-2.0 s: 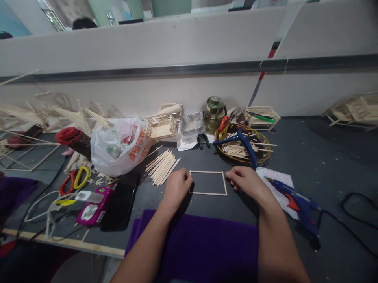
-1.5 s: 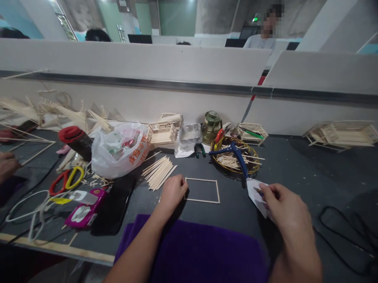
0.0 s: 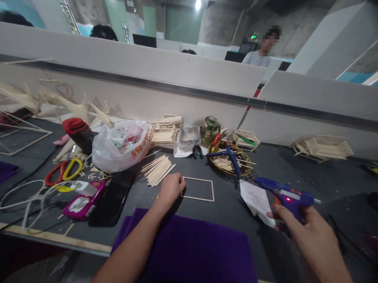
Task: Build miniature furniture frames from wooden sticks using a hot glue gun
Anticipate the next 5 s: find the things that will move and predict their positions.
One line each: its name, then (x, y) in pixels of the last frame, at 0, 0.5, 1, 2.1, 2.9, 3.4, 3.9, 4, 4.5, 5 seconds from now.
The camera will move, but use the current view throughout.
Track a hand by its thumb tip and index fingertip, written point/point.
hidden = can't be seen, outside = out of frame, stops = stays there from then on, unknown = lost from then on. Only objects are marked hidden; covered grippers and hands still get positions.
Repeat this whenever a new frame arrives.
blue hot glue gun with orange trigger: (292, 200) (210, 171) hidden (203, 175) (203, 174) (203, 174) (203, 175) (203, 175) (203, 175) (206, 175)
right hand: (274, 202)/(279, 202) (206, 178)/(206, 176) unknown

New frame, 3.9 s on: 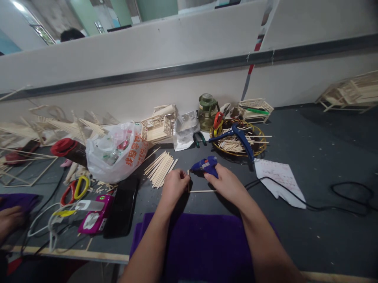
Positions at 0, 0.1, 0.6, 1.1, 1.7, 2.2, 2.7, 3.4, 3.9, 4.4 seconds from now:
blue hot glue gun with orange trigger: (207, 166) (207, 166) (207, 166) (210, 166) (213, 185) stops

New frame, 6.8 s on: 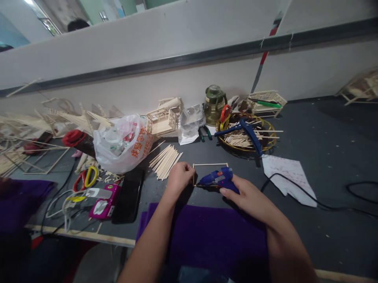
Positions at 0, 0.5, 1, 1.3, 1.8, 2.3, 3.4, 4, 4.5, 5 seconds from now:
blue hot glue gun with orange trigger: (220, 178) (302, 168) (314, 181) (320, 188) stops
right hand: (222, 189)/(219, 184) (283, 182)/(280, 182) unknown

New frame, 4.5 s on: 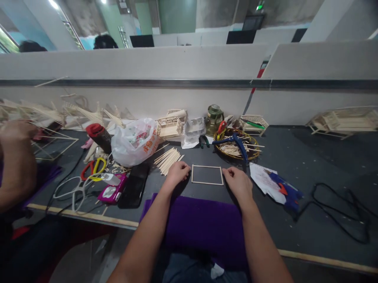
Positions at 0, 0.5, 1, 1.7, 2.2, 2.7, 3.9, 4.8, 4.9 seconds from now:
rectangular wooden stick frame: (207, 175) (206, 176) (206, 175) (206, 172) (207, 164) stops
left hand: (189, 168)/(189, 172) (189, 171)/(190, 174) (192, 169)/(190, 174) (193, 167)/(191, 171) (192, 162)/(192, 165) (191, 160)/(191, 162) (195, 162)/(191, 166) stops
right hand: (224, 170)/(225, 176) (220, 172)/(223, 180) (220, 172)/(223, 179) (219, 168)/(222, 175) (221, 164)/(223, 166) (220, 162)/(221, 165) (204, 170)/(205, 173) stops

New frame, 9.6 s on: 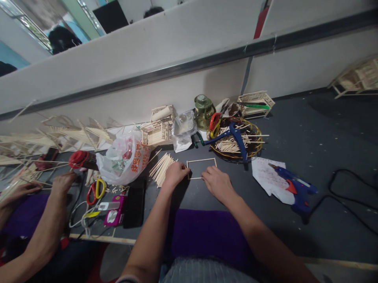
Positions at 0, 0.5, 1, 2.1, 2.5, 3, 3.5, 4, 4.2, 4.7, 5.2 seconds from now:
left hand: (189, 170)/(186, 174) (189, 170)/(186, 174) (189, 170)/(186, 173) (187, 171)/(186, 172) (188, 171)/(186, 172) (189, 172)/(187, 172) (183, 166)/(181, 170) (182, 159)/(179, 152) (179, 160)/(174, 153) (179, 165)/(178, 154) (185, 167)/(185, 165)
right hand: (205, 177)/(205, 180) (205, 177)/(205, 180) (203, 171)/(203, 173) (192, 161)/(193, 163) (192, 161)/(192, 163) (209, 160)/(205, 159) (231, 158)/(227, 155) (235, 160)/(231, 160) (232, 163)/(229, 161) (220, 164)/(221, 167) (217, 164)/(219, 169)

